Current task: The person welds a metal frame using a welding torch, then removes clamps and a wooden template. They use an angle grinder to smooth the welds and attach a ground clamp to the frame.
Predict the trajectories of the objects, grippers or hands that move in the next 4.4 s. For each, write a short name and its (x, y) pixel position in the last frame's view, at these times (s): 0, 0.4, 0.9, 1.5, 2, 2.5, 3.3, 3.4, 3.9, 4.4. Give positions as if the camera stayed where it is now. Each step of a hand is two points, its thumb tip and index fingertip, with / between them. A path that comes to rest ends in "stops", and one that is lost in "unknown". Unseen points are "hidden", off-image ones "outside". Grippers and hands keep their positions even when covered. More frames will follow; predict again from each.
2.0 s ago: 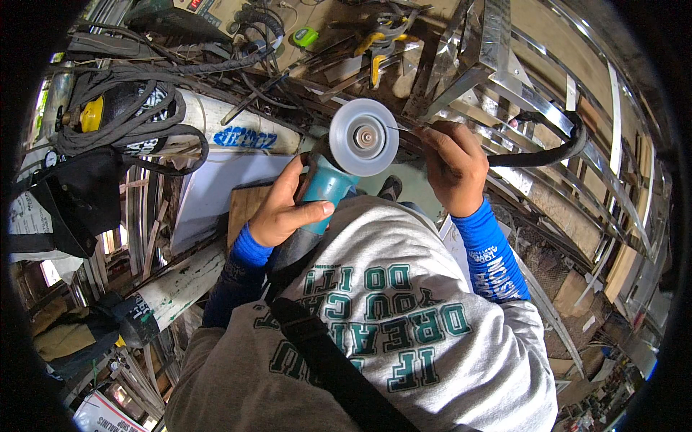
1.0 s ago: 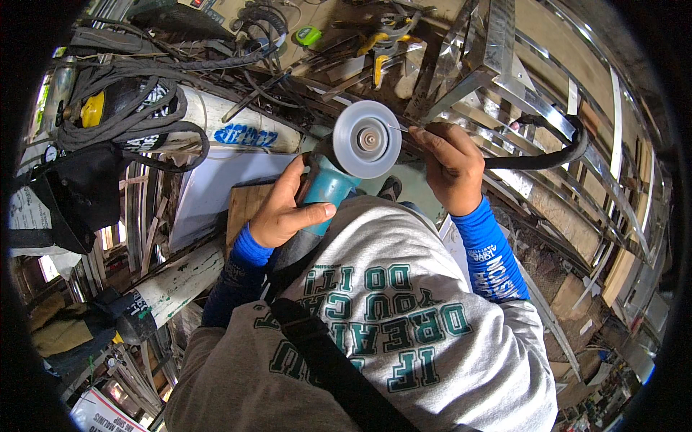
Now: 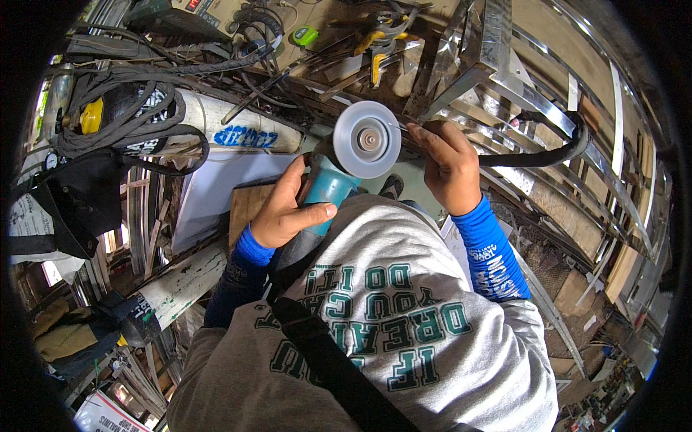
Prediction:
teal angle grinder: (331, 188) (332, 188) (313, 175) (295, 181) (305, 124) (531, 162) (595, 277) (601, 274) (612, 229) (608, 220)
thin tungsten electrode: (404, 129) (406, 128) (450, 120) (450, 140) hidden hidden hidden hidden hidden hidden
left hand: (333, 210)/(332, 157) (334, 209)/(333, 158) (297, 182)/(330, 170) (268, 195)/(318, 168) (294, 150)/(302, 87) (540, 189)/(559, 131) (589, 288)/(601, 266) (566, 278)/(582, 262) (495, 222)/(503, 190) (464, 225)/(456, 220)
right hand: (428, 151)/(412, 126) (430, 152)/(414, 127) (460, 138)/(437, 122) (460, 158)/(434, 144) (442, 176)/(444, 158) (457, 219)/(499, 207) (577, 288)/(575, 287) (585, 283)/(582, 284) (599, 240)/(599, 247) (594, 233)/(602, 237)

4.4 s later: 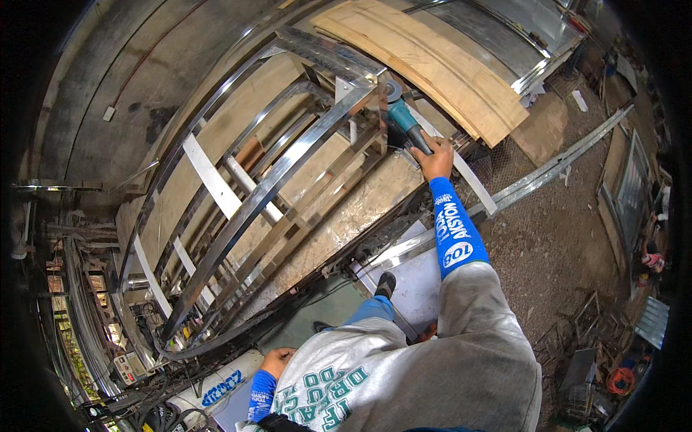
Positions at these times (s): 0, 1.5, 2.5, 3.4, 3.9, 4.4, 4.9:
black TIG welding torch: hidden (190, 291) (133, 334) (130, 345) stops
left hand: (295, 355)/(295, 352) (198, 396)/(194, 395) (139, 356)/(137, 350) stops
right hand: (415, 149)/(424, 132) (160, 314)/(169, 292) (147, 384)/(138, 367) (142, 387)/(131, 372) (142, 389)/(135, 376) stops

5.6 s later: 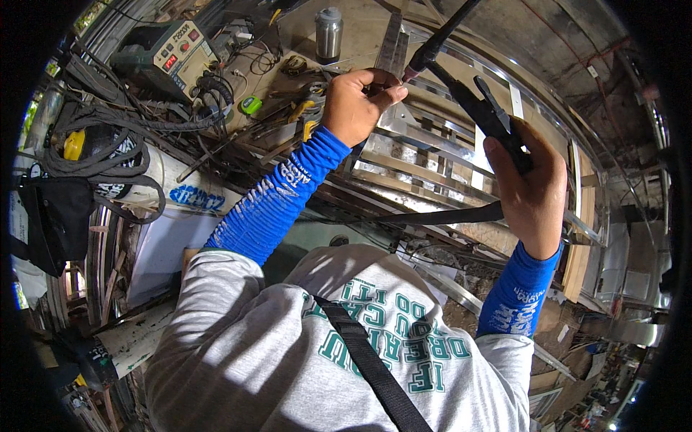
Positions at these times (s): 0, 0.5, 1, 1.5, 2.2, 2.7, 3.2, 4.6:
thin tungsten electrode: (401, 84) (403, 85) (402, 85) (402, 84) (394, 114) hidden hidden hidden
black TIG welding torch: (468, 99) (468, 97) (470, 99) (470, 100) (450, 118) (449, 117) (454, 116) (484, 99)
left hand: (403, 93)/(398, 87) (402, 93)/(397, 88) (404, 92)/(398, 90) (404, 93)/(397, 90) (399, 76)/(401, 51) (425, 65)/(421, 55) (431, 73)/(416, 66) (405, 17)/(409, 13)
right hand: (491, 144)/(498, 129) (496, 142)/(503, 124) (493, 142)/(501, 124) (493, 141)/(500, 123) (475, 151)/(486, 128) (468, 142)/(477, 135) (470, 138)/(482, 130) (482, 134)/(503, 108)

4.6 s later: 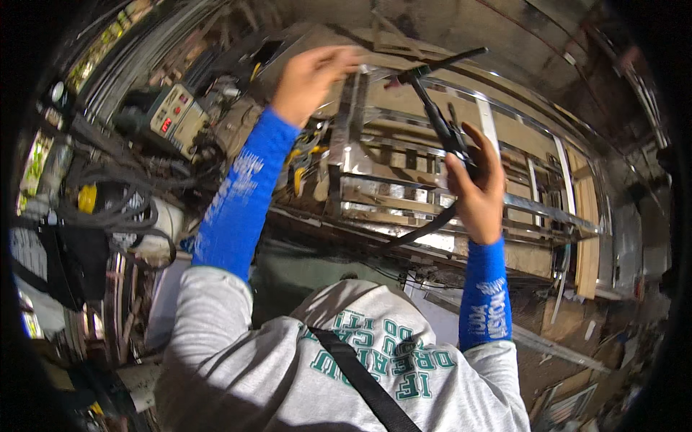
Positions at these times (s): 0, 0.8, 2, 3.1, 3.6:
black TIG welding torch: (439, 123) (403, 104) hidden hidden (406, 135)
left hand: (350, 63)/(357, 57) (303, 94)/(314, 93) (352, 97)/(352, 90) (287, 97)/(313, 104) (324, 97)/(347, 106)
right hand: (442, 157)/(461, 126) (385, 135)/(414, 107) (380, 134)/(408, 105) (369, 149)/(403, 113) (405, 141)/(423, 126)

